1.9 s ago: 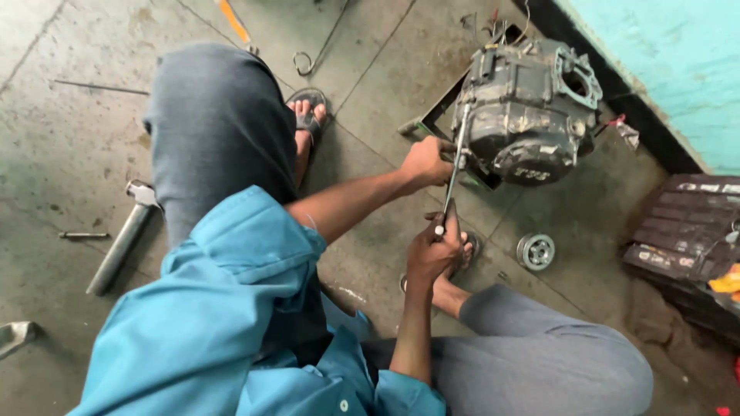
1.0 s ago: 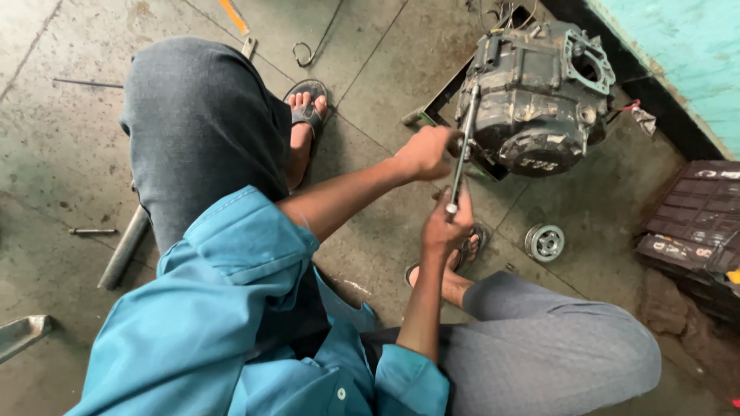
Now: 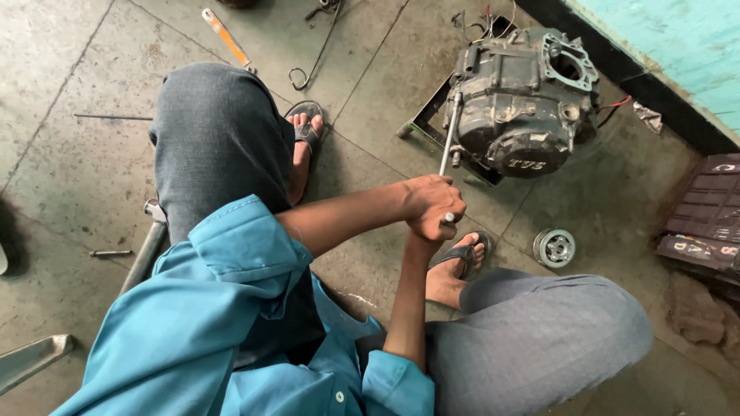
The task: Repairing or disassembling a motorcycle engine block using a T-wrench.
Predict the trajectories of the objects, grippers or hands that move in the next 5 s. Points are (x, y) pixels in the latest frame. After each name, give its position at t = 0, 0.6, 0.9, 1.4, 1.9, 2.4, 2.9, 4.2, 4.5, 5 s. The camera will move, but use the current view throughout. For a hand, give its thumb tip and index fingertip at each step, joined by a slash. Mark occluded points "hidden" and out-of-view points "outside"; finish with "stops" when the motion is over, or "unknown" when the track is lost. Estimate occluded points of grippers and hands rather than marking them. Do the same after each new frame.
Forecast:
steel T-handle socket wrench: (444, 162) (450, 159) (448, 158) (442, 155) (445, 147) (444, 154) (446, 155) (442, 171) (448, 176) (447, 179)
left hand: (447, 230)/(444, 217) (436, 191)/(438, 184) (439, 206)/(436, 191) (442, 232)/(437, 216) (431, 236)/(445, 201) (429, 243)/(446, 210) (449, 238)/(447, 210) (439, 185)/(431, 157) (454, 176)/(448, 175) (456, 176)/(455, 172)
right hand: (440, 211)/(443, 198) (436, 198)/(444, 189) (442, 201)/(444, 190) (452, 214)/(444, 204) (446, 211)/(445, 203) (433, 205)/(444, 199) (423, 199)/(438, 195) (433, 211)/(446, 199) (432, 210)/(434, 204) (430, 206)/(438, 197)

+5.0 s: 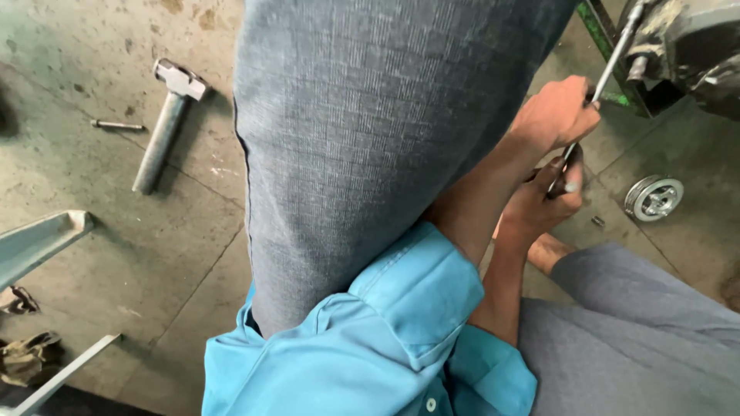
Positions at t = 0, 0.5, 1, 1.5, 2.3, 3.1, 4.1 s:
steel T-handle socket wrench: (587, 111) (596, 106) (588, 113) (577, 112) (579, 104) (591, 85) (598, 87)
left hand: (596, 107)/(590, 97) (608, 89)/(587, 76) (657, 199)/(635, 187) (669, 179)/(617, 179) (627, 188)/(617, 194) (585, 91)/(574, 78) (602, 88)/(597, 75)
right hand: (560, 154)/(570, 140) (590, 145)/(567, 151) (579, 126)/(580, 119) (556, 129)/(563, 99) (585, 158)/(578, 111) (562, 141)/(580, 119) (576, 141)/(609, 110)

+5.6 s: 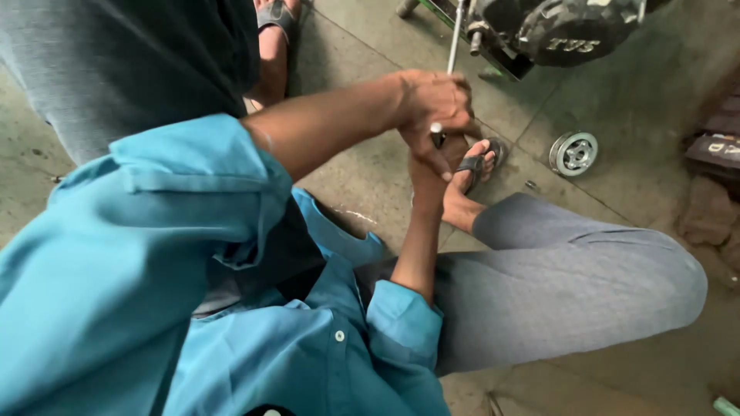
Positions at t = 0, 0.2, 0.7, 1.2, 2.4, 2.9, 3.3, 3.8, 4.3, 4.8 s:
steel T-handle socket wrench: (451, 66) (449, 70) (450, 78) (455, 76) (457, 117) (481, 114) (481, 110) (471, 105) (470, 108) (469, 110)
left hand: (439, 178)/(472, 133) (463, 178)/(458, 145) (459, 166)/(450, 141) (465, 161)/(458, 139) (450, 113)/(446, 96) (472, 108)/(474, 94) (472, 104)/(476, 92) stops
right hand: (434, 127)/(448, 123) (423, 120)/(453, 117) (425, 119)/(476, 119) (434, 130)/(459, 124) (439, 160)/(468, 143) (455, 162)/(481, 145) (450, 154)/(480, 138) (437, 145)/(468, 129) (435, 146)/(468, 128) (433, 149)/(473, 133)

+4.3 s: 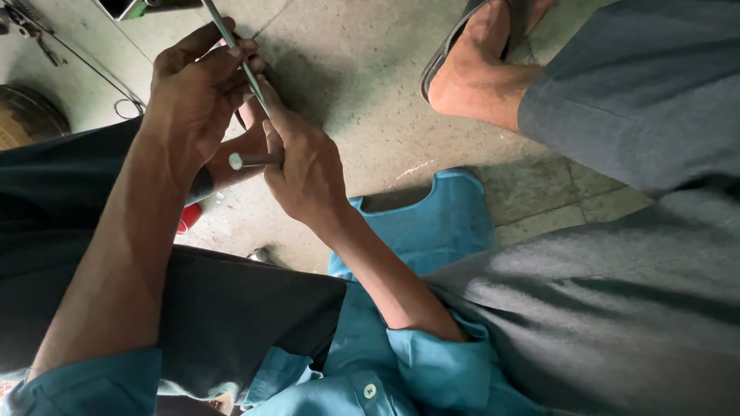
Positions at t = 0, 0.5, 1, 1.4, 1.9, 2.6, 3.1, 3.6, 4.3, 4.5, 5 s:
steel T-handle socket wrench: (239, 58) (242, 60) (260, 68) (253, 66) (268, 77) (263, 60) (261, 69) (270, 74) (279, 75) (278, 69) (273, 75)
left hand: (235, 51)/(233, 22) (236, 48)/(236, 21) (239, 65)/(228, 27) (330, 151)/(332, 103) (373, 125)/(330, 121) (367, 93)/(348, 70) (230, 27)/(236, 9) (248, 55)/(246, 39) (250, 56)/(253, 33) (256, 52)/(262, 31) (251, 61)/(257, 42)
right hand: (268, 128)/(259, 75) (273, 131)/(263, 73) (275, 112)/(270, 74) (267, 153)/(282, 139) (292, 126)/(302, 110) (335, 109)/(313, 111) (303, 145)/(295, 144) (314, 143)/(313, 108) (325, 152)/(319, 108) (323, 149)/(318, 109) (324, 155)/(314, 109)

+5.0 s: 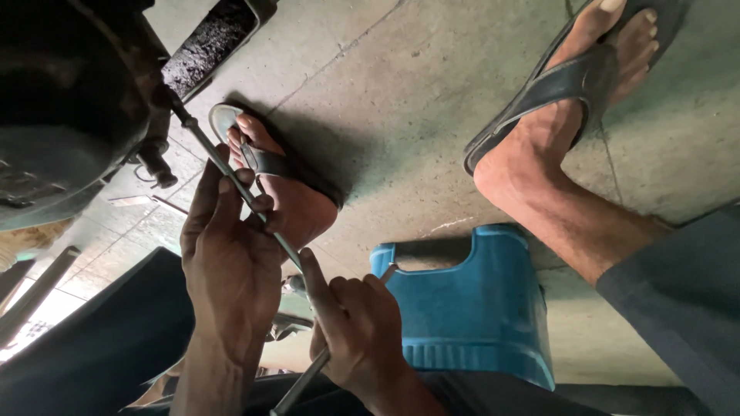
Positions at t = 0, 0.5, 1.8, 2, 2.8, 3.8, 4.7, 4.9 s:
steel T-handle socket wrench: (253, 205) (248, 210) (248, 219) (245, 215) (246, 210) (266, 210) (260, 211) (266, 224)
left hand: (224, 186)/(232, 153) (218, 193)/(242, 161) (208, 182)/(247, 186) (200, 172)/(241, 191) (203, 171)/(238, 197) (247, 184)/(286, 200) (238, 170)/(268, 195) (247, 173)/(280, 162)
right hand: (323, 300)/(307, 249) (307, 301)/(297, 248) (321, 281)/(291, 262) (301, 293)/(295, 249) (301, 306)/(298, 248) (347, 249)/(288, 240) (290, 278)/(282, 238) (301, 299)/(295, 259)

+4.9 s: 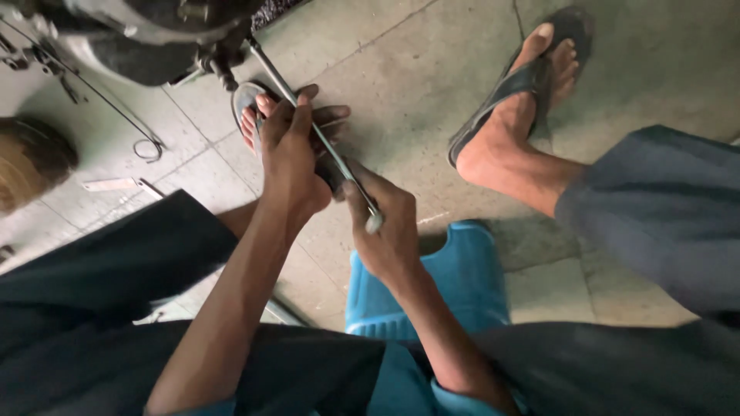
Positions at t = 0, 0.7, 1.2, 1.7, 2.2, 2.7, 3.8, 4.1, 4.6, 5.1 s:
steel T-handle socket wrench: (318, 133) (347, 106) (344, 122) (339, 119) (338, 105) (336, 105) (334, 49) (332, 45) (326, 38) (315, 30)
left hand: (303, 98)/(326, 94) (349, 85)/(356, 77) (353, 85)/(357, 82) (352, 90)/(352, 87) (337, 85)/(350, 76) (333, 80)/(348, 75) (318, 29)/(340, 20) (314, 21)/(337, 11) (317, 35)/(337, 22) (317, 74)/(276, 3)
right hand: (348, 181)/(341, 156) (385, 189)/(388, 157) (378, 210)/(378, 183) (382, 208)/(379, 182) (392, 180)/(372, 160) (386, 177)/(356, 165) (375, 115)/(374, 85) (374, 112)/(370, 79) (366, 81)/(357, 57) (361, 78)/(350, 49)

